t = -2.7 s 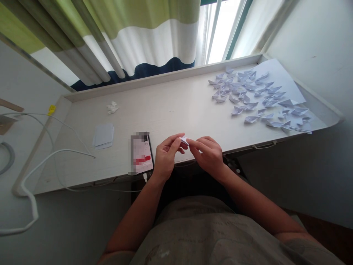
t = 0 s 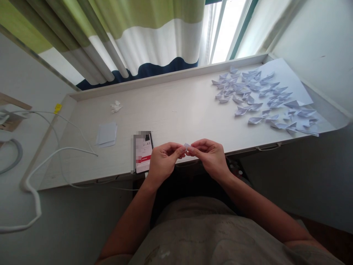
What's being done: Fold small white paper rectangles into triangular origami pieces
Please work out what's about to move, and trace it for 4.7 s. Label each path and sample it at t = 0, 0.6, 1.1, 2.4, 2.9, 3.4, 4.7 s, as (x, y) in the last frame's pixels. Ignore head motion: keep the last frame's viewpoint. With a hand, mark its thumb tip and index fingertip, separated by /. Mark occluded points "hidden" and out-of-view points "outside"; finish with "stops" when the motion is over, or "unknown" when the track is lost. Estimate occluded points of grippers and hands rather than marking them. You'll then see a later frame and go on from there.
small white origami paper boat: (187, 148) (189, 139) (191, 139) (191, 137) (194, 129) (200, 127) (210, 125)
left hand: (188, 147)/(186, 149) (191, 141)/(185, 138) (195, 145)/(192, 136) (195, 137)/(192, 135) (192, 124)/(189, 126) (203, 120)/(198, 122) (209, 128)/(206, 129)
right hand: (186, 151)/(191, 147) (189, 141)/(191, 134) (191, 141)/(190, 138) (189, 137)/(192, 140) (191, 124)/(194, 129) (202, 119)/(200, 125) (210, 122)/(211, 127)

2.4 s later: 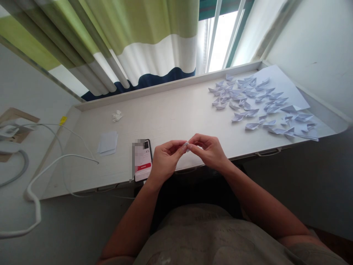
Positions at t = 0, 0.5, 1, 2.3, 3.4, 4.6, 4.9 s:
small white origami paper boat: (187, 146) (189, 138) (194, 136) (204, 133) (206, 134) (207, 143) (203, 133)
left hand: (191, 146)/(188, 143) (187, 133)/(185, 134) (196, 130)/(193, 131) (204, 136)/(201, 138) (206, 141)/(212, 142) (205, 147)/(208, 150) (200, 139)/(198, 139)
right hand: (184, 146)/(188, 148) (186, 134)/(189, 138) (194, 130)/(194, 134) (205, 131)/(206, 135) (211, 137)/(204, 142) (208, 142)/(210, 148) (209, 129)/(205, 127)

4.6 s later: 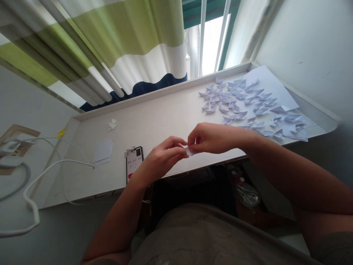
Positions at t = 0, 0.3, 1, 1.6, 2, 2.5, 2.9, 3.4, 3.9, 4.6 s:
small white origami paper boat: (189, 151) (184, 142) (186, 139) (192, 142) (189, 142) (191, 141) (192, 144) stops
left hand: (186, 155)/(189, 159) (182, 148)/(180, 148) (188, 146)/(182, 150) (192, 142)/(188, 143) (191, 143)/(191, 145) (198, 148)/(193, 140) (197, 147)/(190, 140) (193, 144)/(188, 142) (193, 141)/(190, 143) (196, 148)/(192, 143)
right hand: (191, 149)/(193, 156) (188, 138)/(185, 137) (191, 143)/(183, 145) (192, 152)/(187, 148) (195, 145)/(188, 149) (196, 144)/(197, 141) (195, 148)/(199, 143) (196, 146)/(195, 143) (194, 138)/(195, 138) (193, 145)/(189, 143)

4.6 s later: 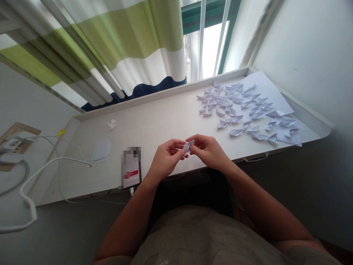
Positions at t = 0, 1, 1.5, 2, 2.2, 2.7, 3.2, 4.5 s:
small white origami paper boat: (188, 146) (202, 138) (220, 120) (213, 119) (214, 117) hidden hidden hidden
small white paper rectangle: (101, 149) (101, 149) (101, 149) (101, 149) (101, 149) (101, 149) (98, 155) (172, 145)
left hand: (190, 150)/(187, 145) (203, 136)/(199, 138) (216, 122)/(215, 124) (209, 121)/(211, 122) (211, 120)/(212, 121) (156, 122)/(157, 117) (95, 167)/(96, 158) (161, 142)/(164, 140)
right hand: (188, 147)/(184, 145) (206, 132)/(206, 135) (221, 117)/(221, 118) (218, 119)/(216, 121) (217, 117)/(214, 119) (165, 122)/(165, 125) (103, 161)/(99, 156) (176, 141)/(175, 141)

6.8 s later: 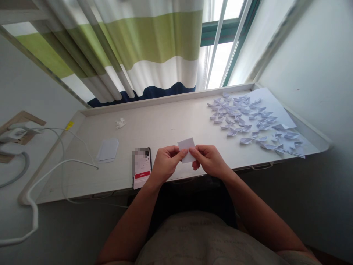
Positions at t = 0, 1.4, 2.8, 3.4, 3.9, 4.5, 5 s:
small white paper rectangle: (187, 149) (191, 163) (187, 158) (187, 159) (191, 161) (196, 164) (194, 165)
left hand: (190, 150)/(186, 156) (191, 160)/(189, 158) (190, 153)/(187, 156) (188, 153)/(186, 157) (197, 163)/(189, 162) (197, 170)/(197, 165) (196, 163)/(195, 164)
right hand: (187, 149)/(194, 163) (194, 157)/(191, 162) (187, 152)/(189, 159) (194, 163)/(189, 156) (192, 168)/(188, 153) (190, 165)/(190, 157) (193, 160)/(193, 162)

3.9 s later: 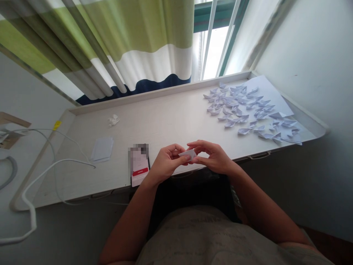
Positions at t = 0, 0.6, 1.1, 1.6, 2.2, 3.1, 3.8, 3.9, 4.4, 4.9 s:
left hand: (195, 157)/(186, 156) (195, 163)/(194, 159) (194, 157)/(192, 158) (193, 156)/(190, 158) (188, 153)/(188, 157) (185, 149)/(183, 149) (187, 156)/(185, 148) (186, 156)/(183, 148) (191, 159)/(191, 156) (192, 161)/(189, 157)
right hand: (189, 162)/(185, 147) (187, 159)/(187, 151) (190, 154)/(191, 156) (187, 154)/(189, 156) (186, 152)/(188, 156) (187, 154)/(183, 154) (190, 157)/(186, 158) (190, 158)/(186, 158) (187, 153)/(189, 156) (185, 155)/(190, 146)

